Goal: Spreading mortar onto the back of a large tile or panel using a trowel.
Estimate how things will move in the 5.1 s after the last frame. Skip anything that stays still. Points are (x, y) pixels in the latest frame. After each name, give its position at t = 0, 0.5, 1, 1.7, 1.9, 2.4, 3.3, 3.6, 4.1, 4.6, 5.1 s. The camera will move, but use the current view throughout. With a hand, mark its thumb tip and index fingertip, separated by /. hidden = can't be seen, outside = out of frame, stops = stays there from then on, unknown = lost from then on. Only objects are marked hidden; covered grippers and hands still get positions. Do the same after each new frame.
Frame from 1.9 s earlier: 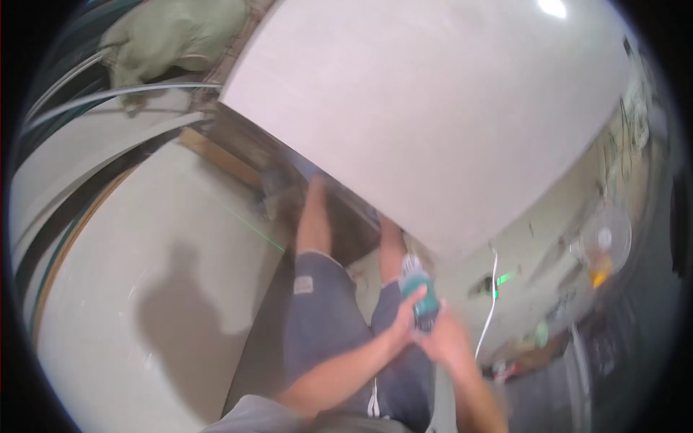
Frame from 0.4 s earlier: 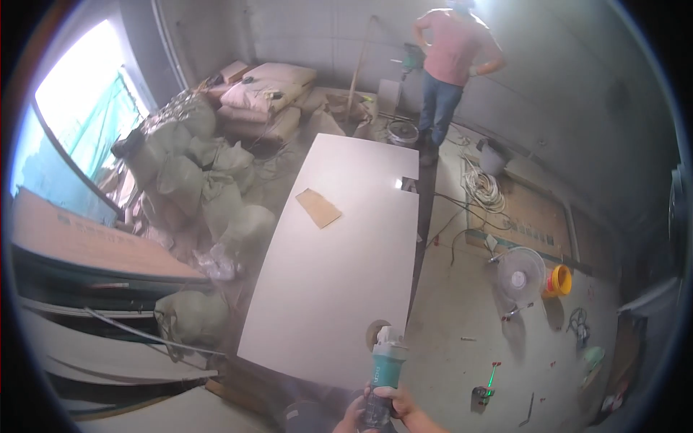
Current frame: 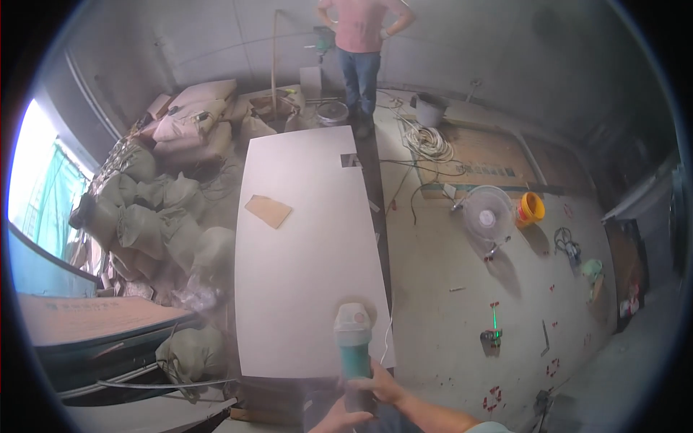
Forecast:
teal angle grinder: (355, 355) (423, 364) (532, 334) (442, 305) (439, 308) (441, 302) (451, 262) (449, 246) stops
large notched tile: (309, 233) (309, 233) (309, 233) (309, 233) (309, 233) (309, 233) (309, 233) (309, 233) (309, 233) (303, 252) (311, 256)
left hand: (371, 411)/(374, 397) (341, 409)/(333, 398) (309, 360)/(296, 353) (335, 321)/(309, 304) (332, 322)/(307, 304) (335, 323)/(308, 305) (336, 328)/(309, 306) (335, 327)/(307, 305) (348, 320)/(317, 305) (257, 360)/(246, 368) (261, 364)/(251, 372)
right hand: (350, 384)/(344, 371) (412, 375)/(420, 371) (524, 350)/(537, 346) (434, 316)/(443, 316) (432, 319)/(442, 319) (434, 312)/(447, 312) (450, 279)/(457, 278) (442, 285)/(452, 281) (392, 369)/(392, 370) (399, 346)/(397, 351) (402, 344)/(401, 347)

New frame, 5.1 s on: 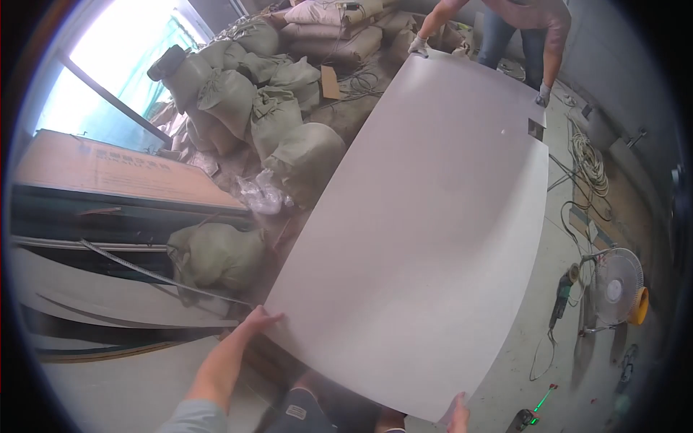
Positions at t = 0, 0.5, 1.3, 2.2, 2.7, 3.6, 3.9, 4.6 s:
large notched tile: (428, 216) (490, 257) (522, 261) (459, 146) (401, 128) (325, 124) (332, 130) (402, 198)
left hand: (283, 316)/(266, 314) (336, 365)/(313, 361) (356, 363)/(334, 352) outside unknown
right hand: (464, 394)/(457, 392) (505, 418)/(508, 415) outside outside (350, 396)/(345, 397) (295, 351)/(289, 335) (315, 363)/(303, 345) (369, 385)/(359, 374)

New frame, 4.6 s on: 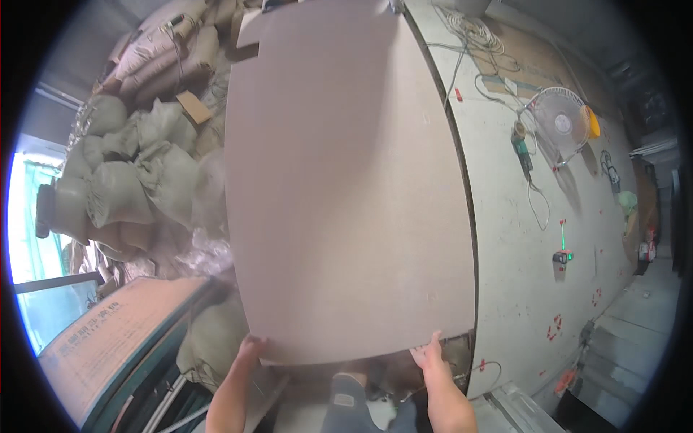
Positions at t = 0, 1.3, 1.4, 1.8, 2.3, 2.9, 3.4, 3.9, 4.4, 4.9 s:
large notched tile: (346, 162) (355, 142) stops
left hand: (266, 340)/(262, 336) (393, 420)/(388, 418) (412, 416)/(407, 413) (486, 383)/(478, 378) (455, 352)/(445, 350) (480, 314)/(472, 322) (530, 290)/(517, 295) (579, 307)/(569, 313) (588, 290)/(584, 294) (603, 275)/(598, 277)
right hand: (439, 331)/(423, 330) (500, 405)/(498, 409) (502, 408)/(500, 413) (501, 417)/(500, 414) (516, 406)/(515, 404) (555, 390)/(552, 389) (557, 371)/(553, 368) (622, 279)/(620, 280) (622, 211)/(619, 210) (591, 127)/(589, 121)

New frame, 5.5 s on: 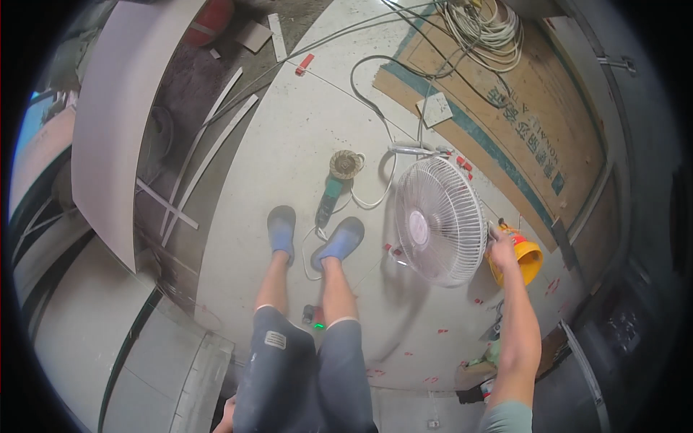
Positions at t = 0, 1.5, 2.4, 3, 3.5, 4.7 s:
left hand: (244, 401)/(248, 398) (249, 405)/(252, 402) (264, 407)/(268, 406) (259, 400)/(263, 399) (254, 371)/(261, 368) (212, 364)/(211, 353)
right hand: (488, 243)/(483, 226) (492, 225)/(479, 209) (491, 229)/(480, 210) (507, 255)/(507, 244) (411, 381)/(405, 372) (308, 355)/(301, 332)

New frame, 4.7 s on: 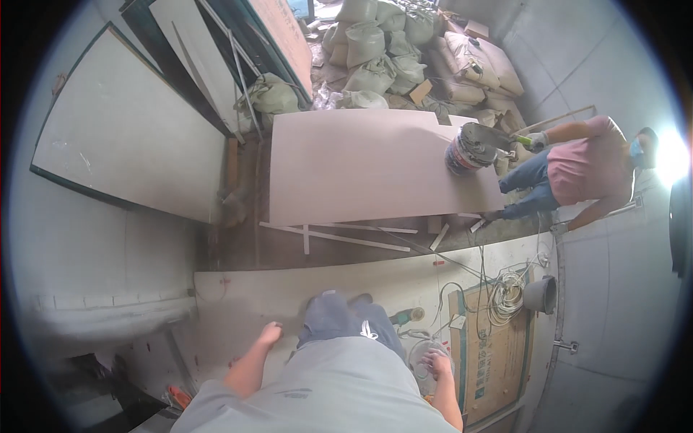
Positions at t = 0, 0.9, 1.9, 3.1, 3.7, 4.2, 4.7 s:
green-handled trowel: (500, 139) (500, 139) (500, 139) (489, 116) (486, 179) (487, 202) (482, 197)
left hand: (281, 332)/(282, 325) (317, 244)/(315, 239) (374, 190)/(371, 188) (381, 253)/(379, 255) (355, 230)/(354, 232) (381, 234)/(375, 238) (379, 230)/(374, 234)
right hand: (429, 354)/(427, 348) (431, 348)/(428, 345) (520, 145)/(519, 133) (485, 137)/(481, 134) (485, 187)/(487, 191) (485, 208)/(484, 212) (482, 187)/(471, 193)

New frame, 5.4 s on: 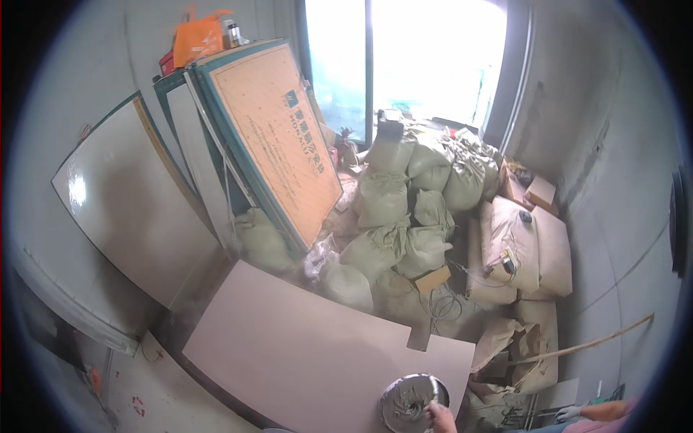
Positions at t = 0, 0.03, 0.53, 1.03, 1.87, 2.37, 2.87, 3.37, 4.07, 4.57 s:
bucket of mortar: (414, 404) (414, 403) (408, 408) (364, 408) (220, 345) (215, 343) (218, 346) (220, 344) (244, 353) (269, 353)
green-handled trowel: hidden hidden hidden outside outside outside outside outside outside (296, 371)
left hand: outside outside outside outside outside (180, 371)/(183, 373) (180, 324)/(182, 329) (187, 318)/(195, 327) (211, 347)/(209, 343) (250, 356)/(243, 344)
right hand: (432, 403)/(428, 406) (427, 403)/(423, 405) (407, 397)/(407, 402) (382, 399)/(386, 403) (223, 333)/(226, 337) (227, 366)/(236, 366) outside outside outside (300, 404)/(307, 398)

